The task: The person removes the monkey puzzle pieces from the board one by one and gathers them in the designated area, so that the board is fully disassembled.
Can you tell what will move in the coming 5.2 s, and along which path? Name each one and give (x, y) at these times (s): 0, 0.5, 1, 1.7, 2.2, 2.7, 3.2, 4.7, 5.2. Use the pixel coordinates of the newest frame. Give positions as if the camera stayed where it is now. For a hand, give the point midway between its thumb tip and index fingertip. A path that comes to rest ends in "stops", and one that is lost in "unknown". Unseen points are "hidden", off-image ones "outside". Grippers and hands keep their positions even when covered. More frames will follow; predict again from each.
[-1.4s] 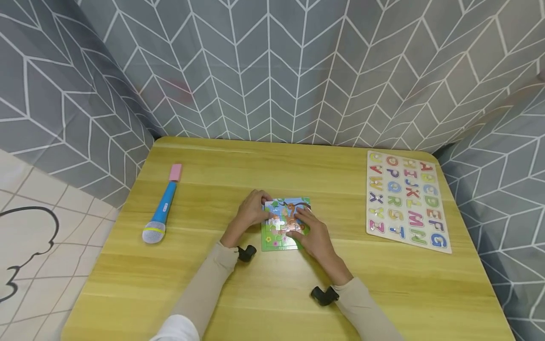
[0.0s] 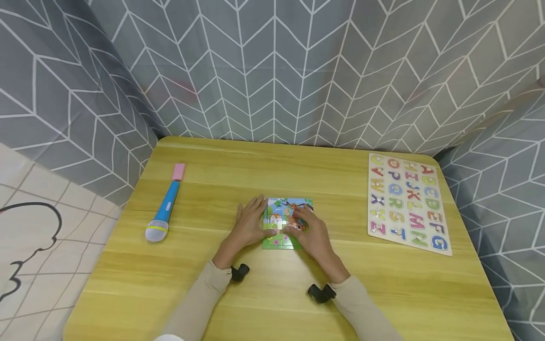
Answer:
right hand: (286, 221) (273, 202) (268, 206) (268, 206) (269, 206) (270, 206) (270, 208) (270, 216) (272, 215)

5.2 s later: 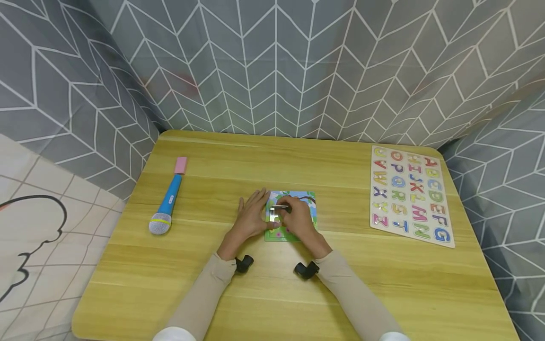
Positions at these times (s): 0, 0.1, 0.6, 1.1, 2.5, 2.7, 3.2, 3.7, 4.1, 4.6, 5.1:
blue and green corner puzzle piece: (279, 207) (279, 204) (286, 200) (303, 197) (326, 203) stops
right hand: (274, 208) (274, 207) (282, 199) (298, 196) (326, 200) (325, 199) (324, 199) (323, 200) (320, 201) (303, 208) (299, 210)

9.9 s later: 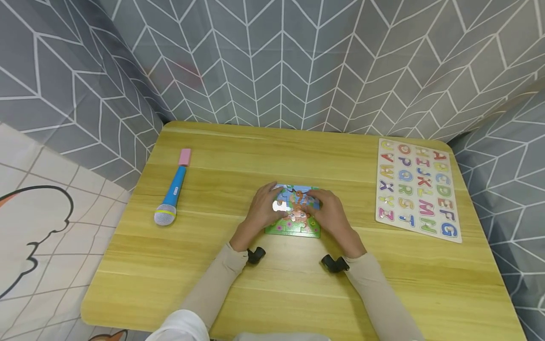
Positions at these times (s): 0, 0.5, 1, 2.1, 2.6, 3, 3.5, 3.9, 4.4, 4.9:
blue puzzle piece with branch: (295, 194) (295, 194) (294, 194) (293, 194) (290, 194) (290, 195) (293, 195) (303, 192) (323, 194) (335, 197)
right hand: (303, 201) (295, 198) (295, 197) (294, 199) (293, 201) (292, 204) (296, 199) (305, 191) (326, 194) (343, 199)

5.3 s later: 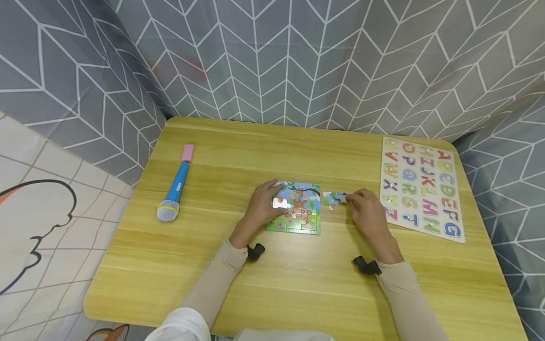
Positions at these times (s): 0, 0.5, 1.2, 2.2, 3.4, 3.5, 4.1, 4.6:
right hand: (348, 202) (346, 204) (337, 198) (337, 204) (317, 202) (314, 202) (308, 200) (306, 200)

